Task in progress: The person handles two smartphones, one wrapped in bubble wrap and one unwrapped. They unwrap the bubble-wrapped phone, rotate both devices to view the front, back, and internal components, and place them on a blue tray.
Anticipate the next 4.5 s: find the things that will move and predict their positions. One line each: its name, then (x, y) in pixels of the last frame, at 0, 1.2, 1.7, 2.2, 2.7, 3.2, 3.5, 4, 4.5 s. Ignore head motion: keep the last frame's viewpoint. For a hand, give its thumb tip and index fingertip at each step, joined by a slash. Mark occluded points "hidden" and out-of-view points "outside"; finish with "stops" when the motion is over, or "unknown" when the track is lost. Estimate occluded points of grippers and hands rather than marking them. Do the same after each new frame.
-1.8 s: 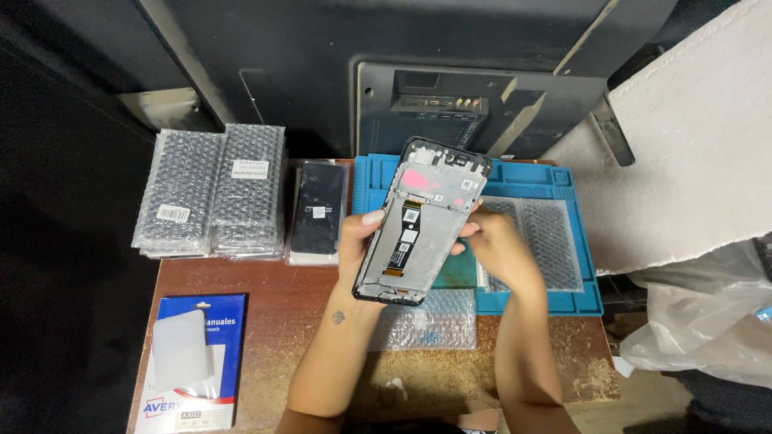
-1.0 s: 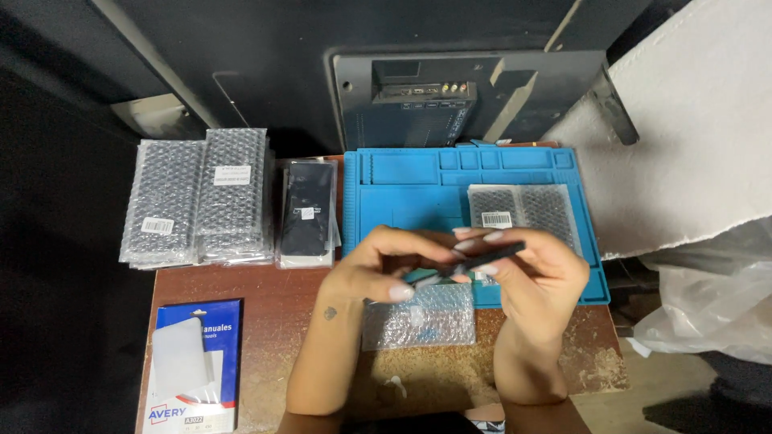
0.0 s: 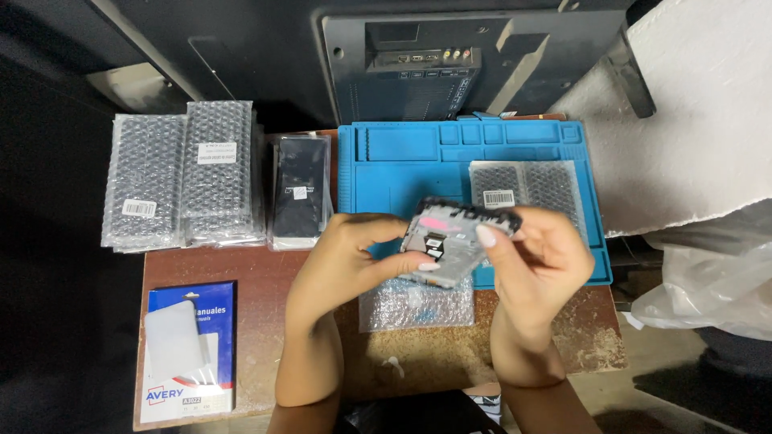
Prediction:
black smartphone screen assembly with exposed metal back: (456, 240) (453, 219) (434, 236) (437, 228) (437, 251) (425, 257) (437, 257) (454, 262) (448, 262)
left hand: (427, 267)/(428, 242) (390, 222)/(382, 211) (372, 197)/(378, 192) (343, 216)/(345, 209) (336, 255)/(336, 244) (325, 260)/(331, 245) (342, 254)/(342, 245) (357, 255)/(358, 246) (352, 266)/(353, 258)
right hand: (494, 231)/(502, 220) (515, 223)/(547, 204) (485, 255)/(520, 258) (544, 239)/(542, 256) (534, 239)/(579, 253) (528, 274)/(545, 271) (574, 303)/(585, 291) (579, 327)/(590, 323) (567, 302)/(556, 312)

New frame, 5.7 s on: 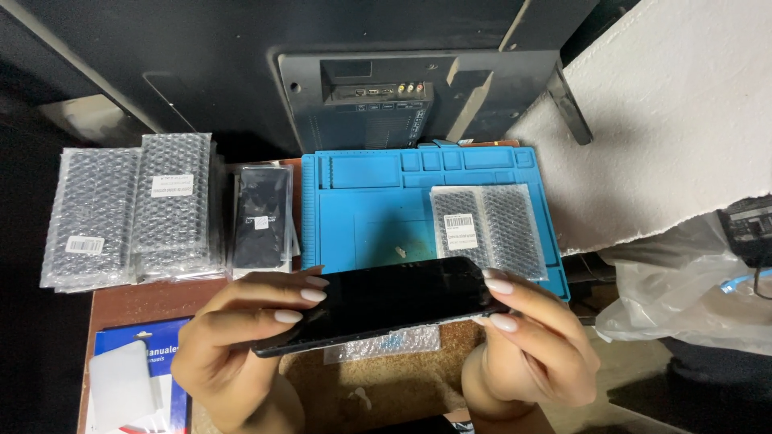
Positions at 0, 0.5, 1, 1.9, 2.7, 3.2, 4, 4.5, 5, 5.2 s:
black smartphone screen assembly with exposed metal back: (385, 304) (386, 297) (404, 304) (432, 309) (441, 314) stops
left hand: (282, 338)/(284, 324) (281, 334)/(300, 324) (305, 326)/(324, 324) (336, 326)/(350, 318) (344, 322)/(354, 315) (348, 327)/(360, 322) (339, 331)/(356, 329) (342, 336)/(355, 331) (336, 333)/(356, 327) (334, 340)/(360, 325)
right hand: (487, 291)/(499, 325) (458, 308)/(447, 311) (446, 331)/(435, 334) (457, 325)/(450, 342) (467, 337)/(455, 345) (487, 362)/(460, 361) (490, 370)/(460, 367) (467, 348)/(462, 356) (470, 333)/(457, 346) (471, 339)/(467, 352)

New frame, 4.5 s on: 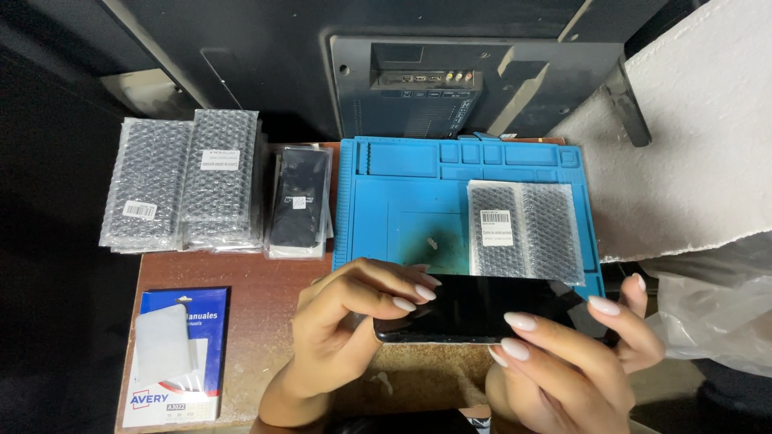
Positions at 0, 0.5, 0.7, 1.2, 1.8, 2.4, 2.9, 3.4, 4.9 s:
black smartphone screen assembly with exposed metal back: (490, 309) (488, 306) (493, 309) (493, 313) (441, 270) (420, 290) (432, 289) (439, 288) (449, 293)
left hand: (393, 317)/(404, 314) (388, 314)/(405, 311) (387, 320)/(410, 309) (395, 314)/(412, 314) (399, 301)/(421, 287) (453, 333)/(410, 284) (454, 341)/(435, 302) (454, 353)/(431, 306) (425, 337)/(439, 307)
right hand: (514, 344)/(506, 351) (518, 328)/(502, 341) (518, 335)/(511, 348) (547, 359)/(511, 366) (461, 285)/(466, 275) (458, 272)/(452, 274) (473, 270)/(469, 276) (479, 267)/(474, 271) (481, 273)/(487, 276)

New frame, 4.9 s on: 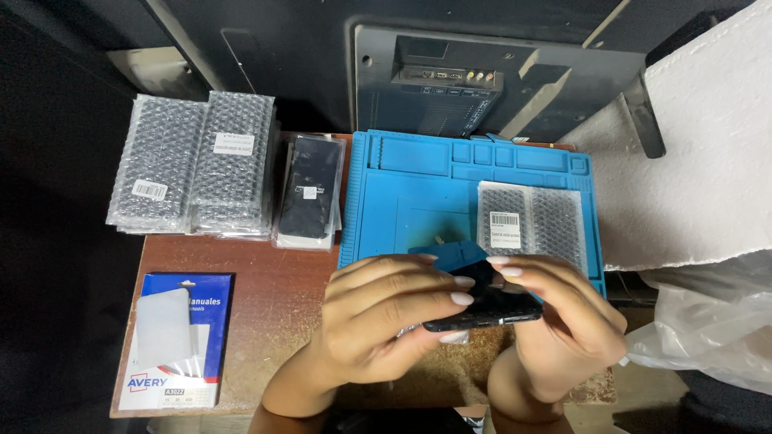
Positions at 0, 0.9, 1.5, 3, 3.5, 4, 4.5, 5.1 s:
black smartphone screen assembly with exposed metal back: (473, 288) (513, 303) (485, 273) (468, 288) (475, 274) (476, 270) (473, 254) (456, 257)
left hand: (453, 330)/(467, 300) (458, 297)/(477, 281) (439, 266)/(459, 254) (448, 324)/(423, 301) (452, 343)/(436, 310) (450, 343)/(435, 306) (445, 307)/(444, 279) (474, 367)/(440, 268)
right hand: (503, 270)/(508, 273) (531, 321)/(534, 277) (503, 328)/(548, 283) (548, 311)/(562, 299) (572, 259)/(572, 245) (572, 249)/(573, 237) (542, 187)/(528, 186) (494, 184)/(481, 186)

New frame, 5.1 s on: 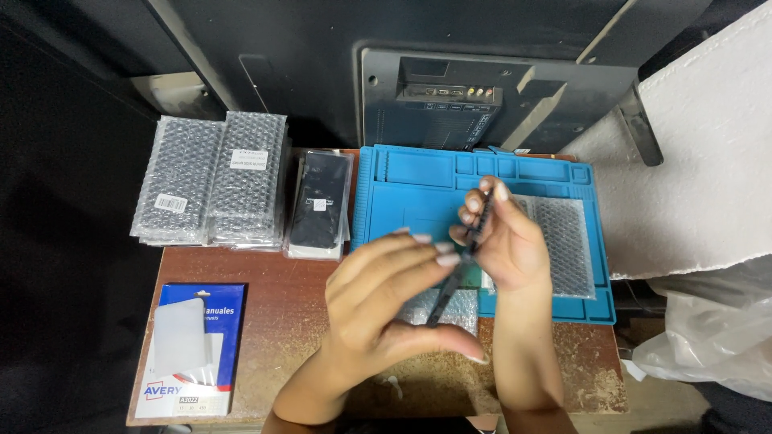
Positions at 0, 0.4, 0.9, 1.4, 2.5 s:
black smartphone screen assembly with exposed metal back: (462, 257) (434, 262) (395, 275) (390, 281) (535, 315)
left hand: (482, 357)/(447, 262) (460, 353)/(412, 223) (306, 191)/(398, 171) (324, 198)/(427, 179) (470, 312)/(472, 264)
right hand: (498, 189)/(485, 191) (470, 215)/(458, 210) (452, 319)/(435, 274) (425, 314)/(425, 281) (512, 335)/(551, 289)

